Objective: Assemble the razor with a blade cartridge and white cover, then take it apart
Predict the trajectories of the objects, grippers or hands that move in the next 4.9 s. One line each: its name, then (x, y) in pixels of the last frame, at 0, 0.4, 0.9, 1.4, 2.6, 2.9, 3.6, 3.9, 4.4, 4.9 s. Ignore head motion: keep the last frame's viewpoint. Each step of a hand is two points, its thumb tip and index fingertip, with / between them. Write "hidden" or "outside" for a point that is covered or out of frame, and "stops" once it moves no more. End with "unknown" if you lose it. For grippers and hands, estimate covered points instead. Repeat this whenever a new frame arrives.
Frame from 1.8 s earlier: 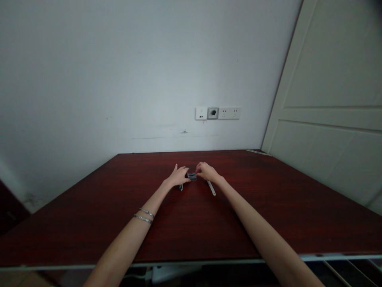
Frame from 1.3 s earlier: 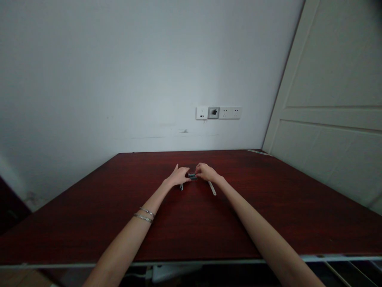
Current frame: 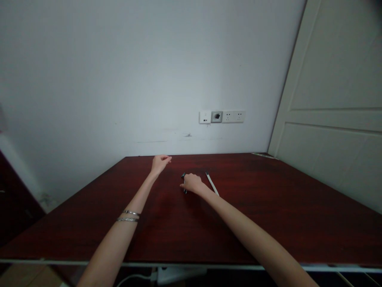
black and silver razor: (184, 182) (185, 180) (239, 169) (246, 175) (247, 179) stops
small blade cartridge in clear case: (196, 179) (196, 179) (196, 179) (196, 179) (231, 170) (254, 169) (254, 178) stops
white toothbrush with dark bristles: (213, 185) (213, 185) (213, 185) (213, 185) (213, 185) (213, 185) (213, 185) (213, 185) (215, 184) (241, 174)
left hand: (171, 158)/(171, 159) (175, 157)/(175, 159) (194, 183)/(195, 173) (194, 183)/(196, 175) (217, 178)/(216, 167) (199, 172)/(199, 166) (196, 174)/(195, 169) (195, 176)/(194, 170) stops
right hand: (181, 186)/(185, 182) (184, 184)/(186, 181) (239, 172)/(243, 177) (247, 179)/(251, 183) (234, 177)/(229, 167) (257, 175)/(251, 167) (257, 180)/(250, 171) (225, 174)/(227, 175) (212, 186)/(214, 185) (238, 175)/(244, 180)

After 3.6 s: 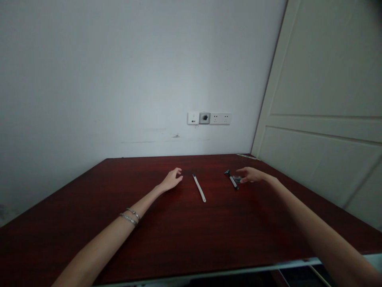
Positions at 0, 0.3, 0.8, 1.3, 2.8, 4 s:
white toothbrush with dark bristles: (199, 187) (199, 187) (200, 187) (226, 176) (252, 187) (252, 187)
left hand: (182, 177)/(182, 171) (182, 179)/(181, 173) (180, 181)/(179, 172) (180, 181)/(180, 173) (177, 184)/(178, 180) (180, 189)/(180, 183)
right hand: (241, 181)/(235, 172) (211, 176)/(213, 177) (199, 188)/(201, 188) (224, 176)/(229, 182) (193, 180)/(194, 176) (184, 188)/(182, 183)

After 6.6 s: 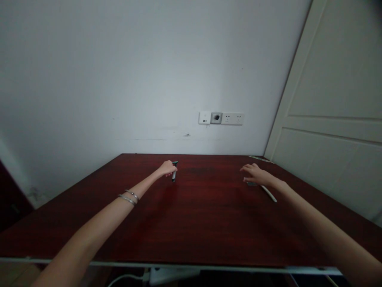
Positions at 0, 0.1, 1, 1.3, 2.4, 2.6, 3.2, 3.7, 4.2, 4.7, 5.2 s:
black and silver razor: (174, 171) (173, 172) (175, 180) (175, 181) (175, 180) (175, 180) (178, 185) stops
small blade cartridge in clear case: (250, 183) (250, 183) (249, 179) (237, 175) (187, 181) stops
white toothbrush with dark bristles: (267, 191) (267, 191) (267, 191) (267, 191) (267, 191) (267, 191) (267, 191) (264, 188) (259, 184) (212, 180) (199, 183)
left hand: (177, 170)/(174, 174) (175, 173)/(172, 176) (177, 181)/(172, 183) (179, 181)/(172, 183) (179, 182)/(175, 185) (180, 179)/(175, 183) (187, 184)/(187, 176) (190, 185)/(191, 175) (191, 180)/(192, 172) (180, 169)/(181, 169) (178, 169)/(180, 170)
right hand: (244, 179)/(240, 173) (250, 183)/(243, 173) (254, 183)/(245, 177) (239, 179)/(234, 174) (187, 187)/(182, 179) (194, 178)/(192, 172) (258, 178)/(259, 180) (260, 185)/(263, 189) (255, 183)/(257, 185) (210, 179)/(207, 176) (198, 182)/(196, 181)

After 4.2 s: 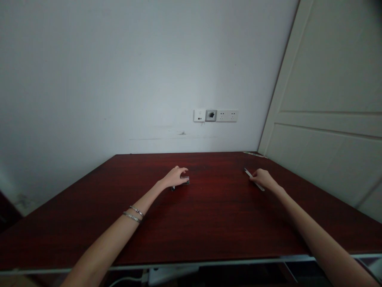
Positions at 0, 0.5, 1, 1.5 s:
white toothbrush with dark bristles: (254, 179) (208, 177) (196, 181) (196, 183)
left hand: (188, 179)/(189, 171) (176, 168)/(177, 168) stops
right hand: (250, 178)/(252, 181) (207, 176)/(203, 174) (195, 180)/(193, 179) (194, 182)/(195, 183)

